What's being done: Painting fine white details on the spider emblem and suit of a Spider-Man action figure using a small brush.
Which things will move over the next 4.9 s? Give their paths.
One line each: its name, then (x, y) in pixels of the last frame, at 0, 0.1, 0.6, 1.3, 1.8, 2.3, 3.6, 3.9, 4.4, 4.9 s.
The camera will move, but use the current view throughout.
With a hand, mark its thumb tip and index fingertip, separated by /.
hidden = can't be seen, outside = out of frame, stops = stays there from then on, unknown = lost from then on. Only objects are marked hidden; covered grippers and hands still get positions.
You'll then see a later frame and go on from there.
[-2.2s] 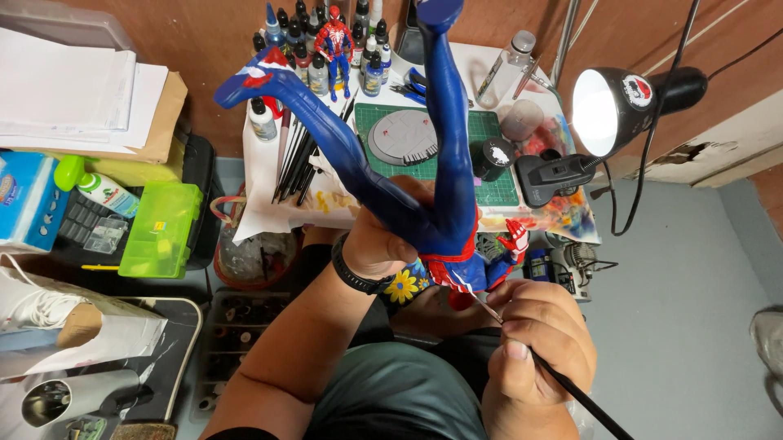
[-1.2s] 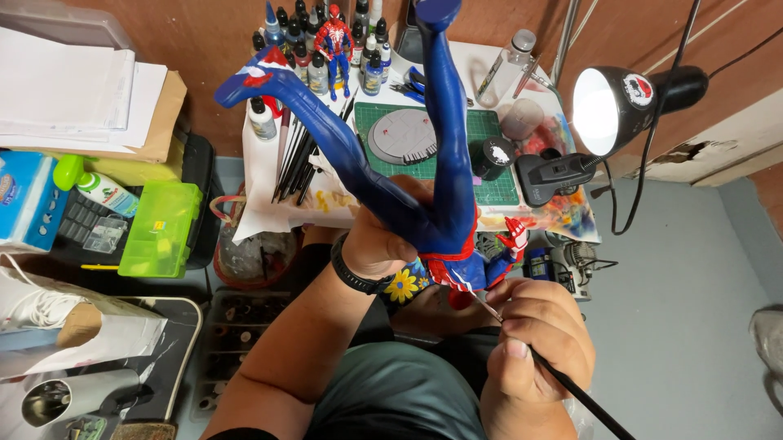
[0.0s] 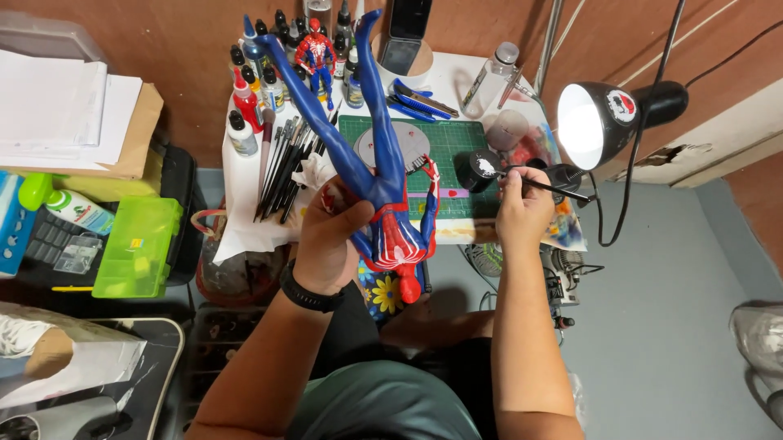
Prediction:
large Spider-Man action figure: (384, 192) (386, 193) (406, 205) (407, 212) stops
black-handled fine paintbrush: (543, 186) (545, 186) (578, 305) (555, 367) (546, 365) stops
left hand: (374, 208)/(371, 180) (375, 207)/(374, 183) (390, 216)/(387, 198) (385, 222)/(398, 193) (387, 227)/(400, 195) (386, 228)/(397, 189) stops
right hand: (517, 172)/(512, 173) (517, 172)/(514, 173) (537, 290)/(539, 277) (515, 344)/(514, 328) (505, 333)/(504, 322) (500, 330)/(499, 319) stops

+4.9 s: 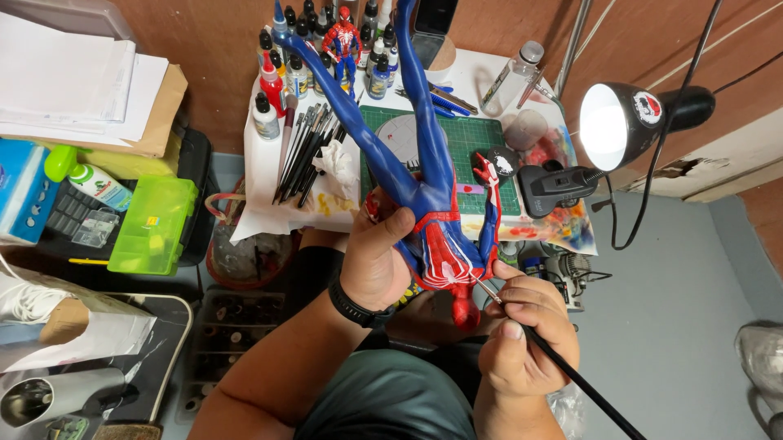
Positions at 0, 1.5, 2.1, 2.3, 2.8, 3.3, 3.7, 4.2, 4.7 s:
large Spider-Man action figure: (434, 202) (434, 201) (424, 187) (421, 185) (407, 199) (404, 203) (416, 213) (434, 234) (440, 224)
black-handled fine paintbrush: (562, 361) (566, 362) (611, 333) (608, 297) (565, 189) (562, 182) (611, 282) (576, 351) (579, 336)
left hand: (410, 212)/(417, 176) (411, 211)/(422, 179) (406, 200)/(410, 179) (413, 187)/(409, 171) (391, 209)/(393, 191) (388, 213)/(386, 200) (404, 219)/(411, 195) (411, 241)/(432, 210) (423, 225)/(432, 212)
right hand: (515, 319)/(511, 311) (517, 321)/(515, 311) (570, 301)/(566, 293) (576, 267)/(573, 264) (539, 174)/(534, 171) (537, 172)/(532, 169) (570, 265)/(559, 262) (525, 334)/(515, 321) (530, 318)/(523, 308)

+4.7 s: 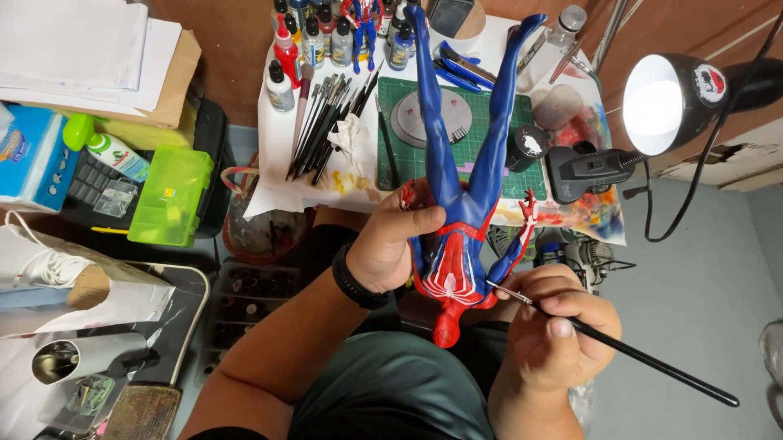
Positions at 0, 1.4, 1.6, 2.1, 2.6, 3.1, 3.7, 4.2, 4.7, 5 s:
large Spider-Man action figure: (462, 213) (466, 234) stops
black-handled fine paintbrush: (612, 343) (554, 375) stops
left hand: (444, 213)/(454, 199) (442, 238)/(469, 208) stops
right hand: (557, 320)/(549, 308) (520, 347)/(513, 337) (518, 346)/(511, 336) stops

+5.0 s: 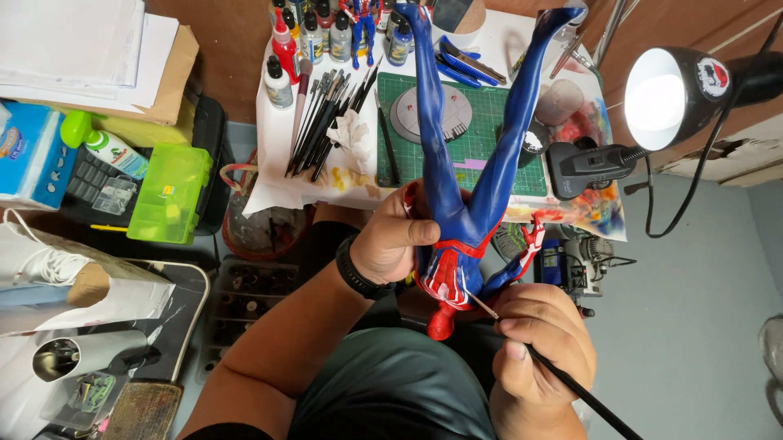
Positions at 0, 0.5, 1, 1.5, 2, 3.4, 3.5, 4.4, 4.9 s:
large Spider-Man action figure: (462, 226) (463, 226) (463, 228) (464, 228) (463, 229) (464, 226) (465, 226) (464, 227) (459, 244)
black-handled fine paintbrush: (554, 368) (554, 368) (554, 368) (553, 368) (556, 368) (556, 369) (557, 369) (555, 368) (539, 383)
left hand: (439, 232)/(464, 200) (439, 231)/(464, 201) (440, 233)/(465, 202) (440, 232)/(465, 202) (440, 234)/(467, 201) (441, 232)/(466, 199) (441, 232)/(464, 199) (441, 232)/(463, 200) (428, 248)/(459, 206)
right hand: (514, 338)/(509, 329) (514, 338)/(509, 329) (513, 340)/(508, 331) (513, 339)/(508, 330) (518, 342)/(513, 332) (517, 339)/(510, 330) (517, 339)/(513, 330) (513, 339)/(509, 330) (518, 372)/(509, 356)

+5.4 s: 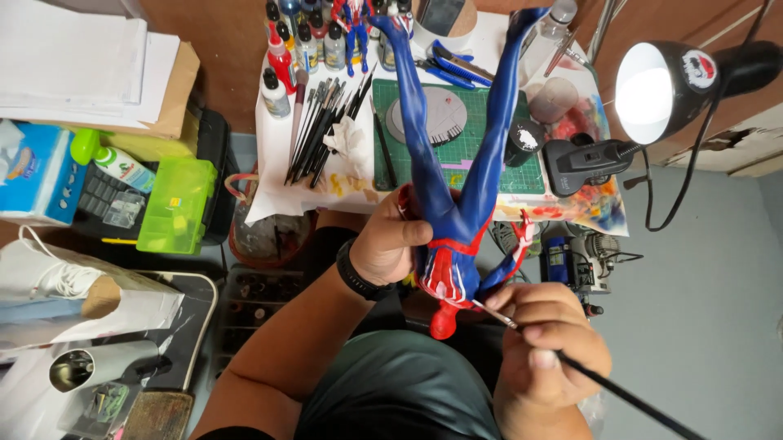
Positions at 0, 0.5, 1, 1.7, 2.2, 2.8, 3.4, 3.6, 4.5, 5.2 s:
large Spider-Man action figure: (455, 227) (459, 200) (468, 202) (466, 202) (465, 202) (464, 202) (462, 202) (435, 188) (409, 174) (422, 181)
black-handled fine paintbrush: (585, 372) (626, 347) (597, 342) (589, 338) (589, 338) (588, 338) (606, 336) (633, 285) (604, 183) (595, 348)
left hand: (431, 232)/(459, 200) (439, 202)/(457, 180) (450, 204)/(465, 188) (446, 205)/(463, 182) (445, 205)/(462, 184) (446, 205)/(462, 183) (445, 205)/(462, 184) (423, 192)/(434, 165) (392, 179)/(402, 154) (401, 198)/(428, 155)
right hand: (539, 350)/(528, 339) (573, 321)/(564, 307) (540, 307)/(527, 299) (533, 303)/(521, 292) (531, 303)/(519, 295) (532, 302)/(519, 294) (554, 312)/(546, 301) (600, 245)/(589, 245) (574, 159)/(568, 154) (544, 313)/(546, 303)

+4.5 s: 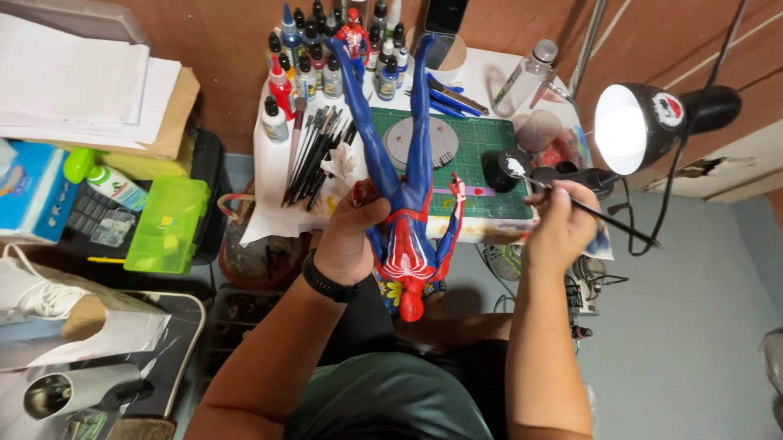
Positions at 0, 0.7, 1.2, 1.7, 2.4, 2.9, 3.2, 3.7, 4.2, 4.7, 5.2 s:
large Spider-Man action figure: (407, 200) (420, 208) (425, 219) stops
black-handled fine paintbrush: (590, 210) (586, 370) (565, 378) (561, 379) stops
left hand: (391, 205)/(400, 181) (400, 224)/(425, 183) (404, 239)/(427, 195) stops
right hand: (561, 187)/(556, 182) (536, 336)/(539, 326) (533, 346)/(527, 338) (529, 345)/(523, 337) (524, 343)/(518, 335) stops

